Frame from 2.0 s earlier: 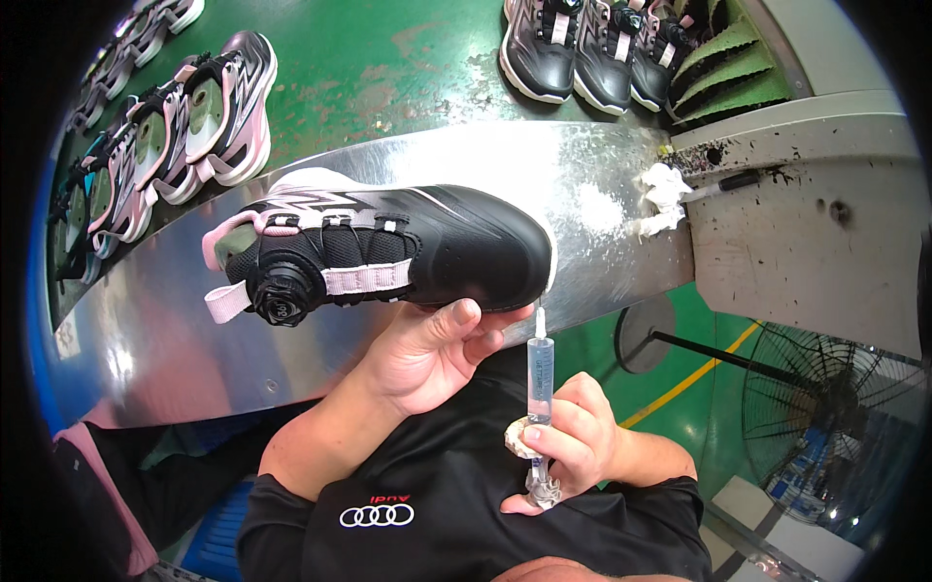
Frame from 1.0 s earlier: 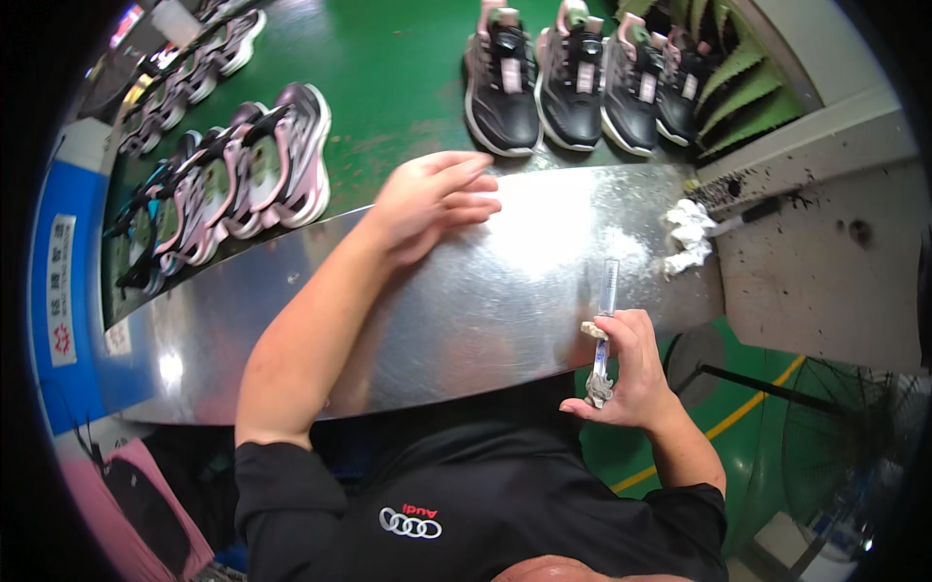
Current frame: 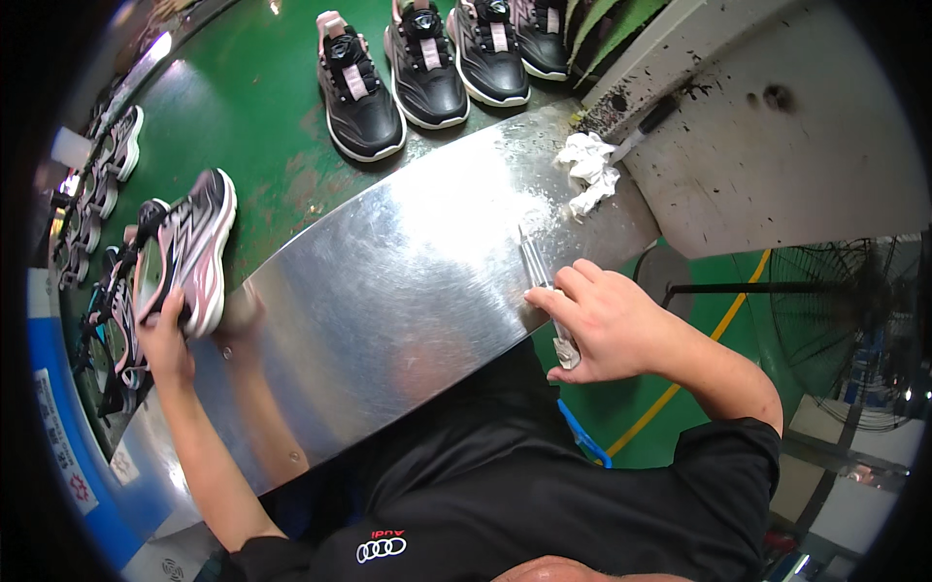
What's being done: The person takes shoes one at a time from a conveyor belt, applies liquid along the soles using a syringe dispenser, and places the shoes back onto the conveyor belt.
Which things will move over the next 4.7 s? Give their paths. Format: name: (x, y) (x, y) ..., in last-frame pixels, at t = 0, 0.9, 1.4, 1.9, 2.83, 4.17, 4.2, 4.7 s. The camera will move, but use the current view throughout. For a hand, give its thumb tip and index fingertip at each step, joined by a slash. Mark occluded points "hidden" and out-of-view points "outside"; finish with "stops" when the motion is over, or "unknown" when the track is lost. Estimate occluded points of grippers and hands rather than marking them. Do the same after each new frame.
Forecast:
clear syringe dispenser: (546, 295) (535, 308) (354, 333) (294, 358) (370, 331) (450, 379) (448, 377) (419, 376)
black and pink sneaker: (189, 255) (270, 342) (260, 374) (245, 393) (260, 357) (295, 364) (295, 365) (292, 405)
left hand: (178, 295)/(164, 277) (212, 274)/(213, 239) (258, 369)/(229, 293) (283, 392)/(235, 315) (224, 353)/(225, 283) (192, 317)/(217, 290) (192, 320)/(217, 294) (219, 436)/(226, 416)
right hand: (559, 366)/(539, 297) (575, 400)/(516, 268) (665, 385)/(324, 310) (460, 409)/(271, 345) (573, 375)/(370, 314) (598, 430)/(455, 378) (599, 429)/(455, 375) (544, 446)/(423, 373)

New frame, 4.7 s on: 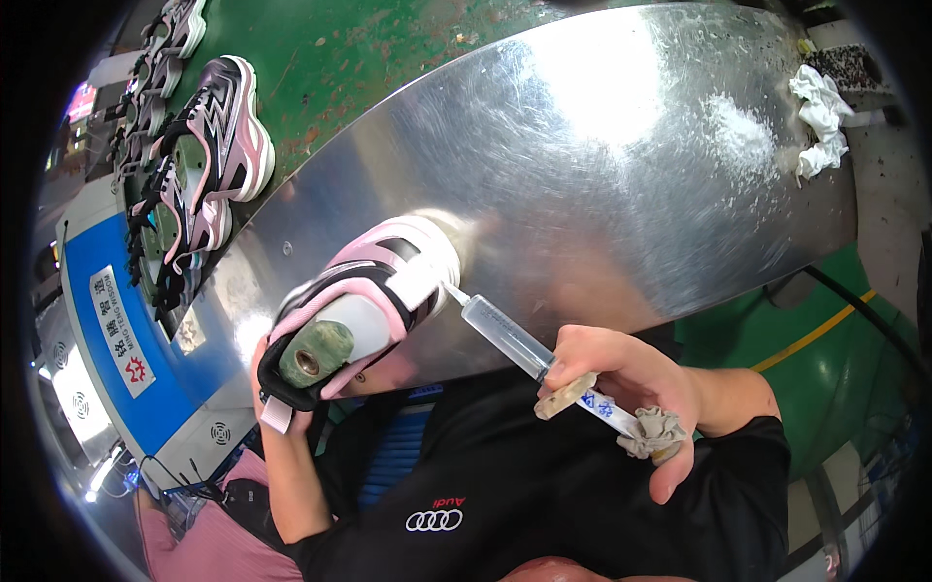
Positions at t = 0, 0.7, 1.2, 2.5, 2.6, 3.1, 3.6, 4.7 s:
clear syringe dispenser: (543, 365) (523, 414) (607, 517) (642, 458) (639, 455) (749, 356) (684, 218) (673, 211)
black and pink sneaker: (361, 313) (384, 333) (387, 348) (382, 303) (375, 299) (409, 319) (350, 62) outside
left hand: (268, 352)/(280, 323) (403, 453)/(415, 375) (464, 442)/(504, 369) (523, 343)/(597, 272) (512, 335)/(597, 270) (506, 409)/(559, 322) (362, 162)/(378, 114) (229, 155)/(199, 133)
right hand: (663, 511)/(552, 371) (628, 574)/(528, 425) outside/(601, 545) (585, 550)/(607, 502) (582, 543)/(602, 496) (644, 464)/(734, 394) (621, 331)/(683, 204) (606, 336)/(669, 215)

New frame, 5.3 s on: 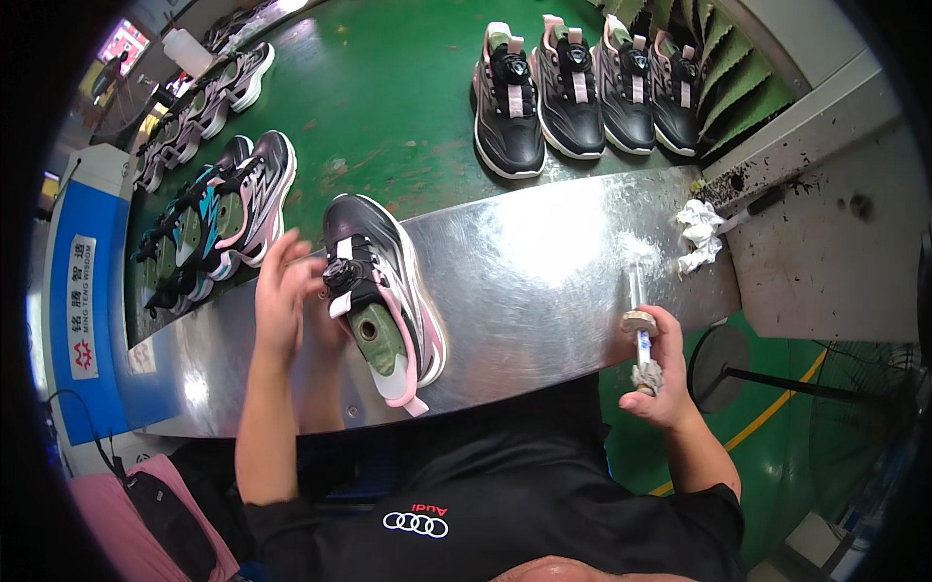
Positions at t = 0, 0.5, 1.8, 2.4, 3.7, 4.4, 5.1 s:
clear syringe dispenser: (639, 320) (648, 337) (637, 339) (510, 375) (507, 349) (533, 409) (545, 404)
black and pink sneaker: (382, 298) (392, 292) (387, 332) (410, 363) (378, 341) (379, 329) (369, 351)
left hand: (304, 271)/(299, 240) (346, 223)/(360, 188) (307, 294)/(349, 240) (367, 367)/(349, 276) (314, 312)/(343, 244) (284, 269)/(331, 232) (270, 273)/(305, 256)
right hand: (614, 408)/(640, 307) (670, 439)/(650, 317) (645, 445)/(632, 330) (780, 470)/(508, 374) (711, 436)/(526, 338) (683, 492)/(542, 404) (666, 485)/(553, 403)

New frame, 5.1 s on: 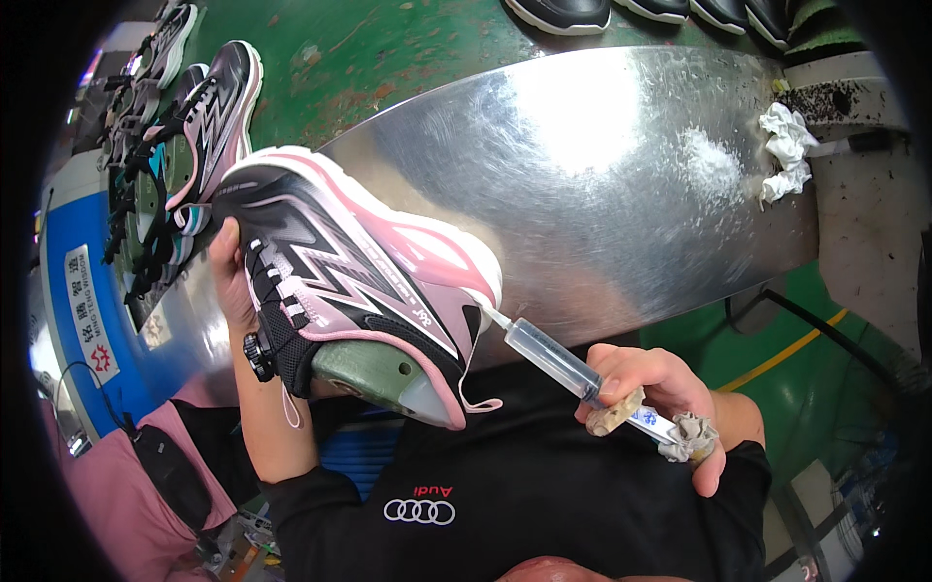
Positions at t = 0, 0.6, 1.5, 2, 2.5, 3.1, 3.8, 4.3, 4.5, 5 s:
clear syringe dispenser: (585, 383) (537, 369) (546, 457) (664, 532) (664, 490) (620, 471) (674, 243) (660, 237) (673, 233) (666, 244)
black and pink sneaker: (357, 288) (348, 315) (387, 337) (435, 337) (445, 341) (402, 325) (386, 304) outside outside outside
black and pink sneaker: (217, 128) (217, 128) (217, 128) (217, 128) (217, 128) (217, 128) (217, 128) (217, 128) (217, 128) (247, 98)
left hand: (222, 221)/(264, 185) (245, 361)/(262, 324) (416, 465)/(442, 378) (513, 419)/(554, 358) (548, 367)/(560, 267) (528, 360)/(587, 306) (398, 426)/(403, 317) (526, 6)/(523, 13) (416, 86)/(406, 73) (245, 127)/(205, 110)
right hand: (714, 509)/(598, 389) (641, 501)/(544, 372) outside/(549, 458) outside/(663, 559) outside/(652, 547) (563, 555)/(589, 503) (611, 331)/(669, 230) (602, 327)/(656, 229) (613, 331)/(666, 227) (602, 328)/(656, 226)

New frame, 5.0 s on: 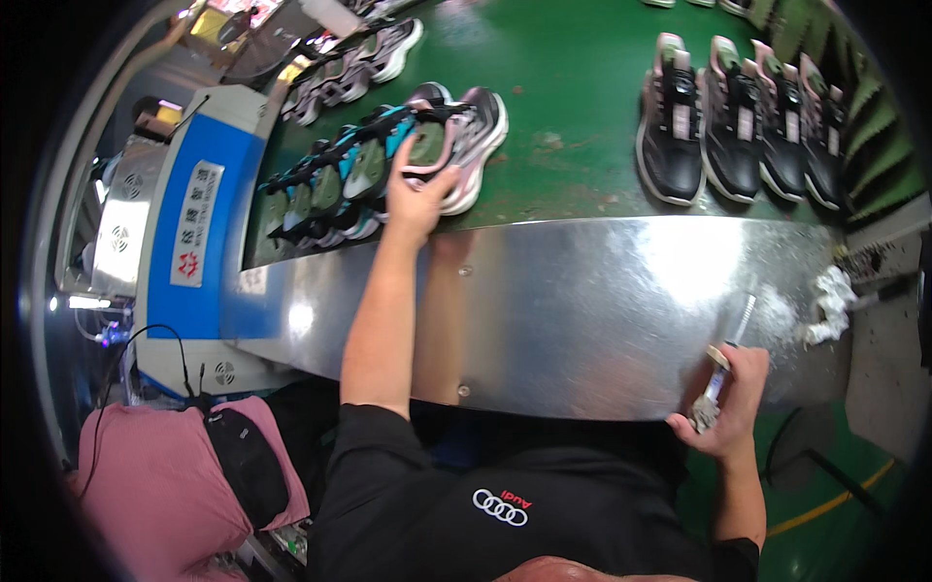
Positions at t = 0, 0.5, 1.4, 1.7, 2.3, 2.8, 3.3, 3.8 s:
clear syringe dispenser: (725, 361) (733, 363) (746, 378) (675, 394) (618, 392) (649, 387) (644, 382) (640, 434)
black and pink sneaker: (457, 150) (526, 290) (463, 326) (431, 340) (403, 342) (435, 314) (496, 288) (516, 303)
left hand: (451, 173)/(418, 139) (475, 375)/(445, 288) (504, 292)/(521, 214) (505, 345)/(515, 254) (513, 363)/(514, 270) (481, 330)/(495, 238) (444, 266)/(501, 213) (429, 233)/(477, 211)
right hand: (667, 414)/(722, 347) (679, 433)/(732, 356) (824, 511)/(761, 360) (854, 522)/(690, 389) (789, 549)/(640, 391) (795, 529)/(660, 385) (763, 502)/(656, 376) (728, 550)/(646, 434)

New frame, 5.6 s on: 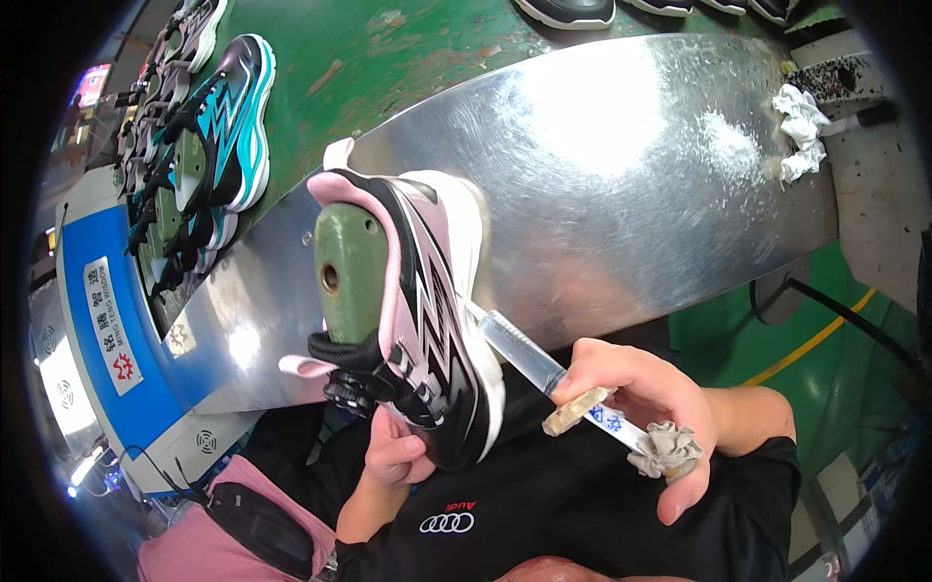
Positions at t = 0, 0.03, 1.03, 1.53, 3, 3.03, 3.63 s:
clear syringe dispenser: (556, 381) (556, 387) (704, 473) (671, 440) (654, 231) (653, 231) (660, 224)
black and pink sneaker: (411, 313) (411, 313) (481, 288) (469, 248) outside outside outside
left hand: (420, 450)/(424, 363) (424, 450)/(432, 363) (577, 350)/(586, 237) (572, 322)/(620, 262) outside outside (253, 215)/(215, 206)
right hand: (657, 538)/(558, 393) (659, 541)/(560, 399) outside/(691, 529) (614, 557)/(641, 486) (606, 331)/(644, 228) (606, 331)/(644, 229) (611, 333)/(654, 223)

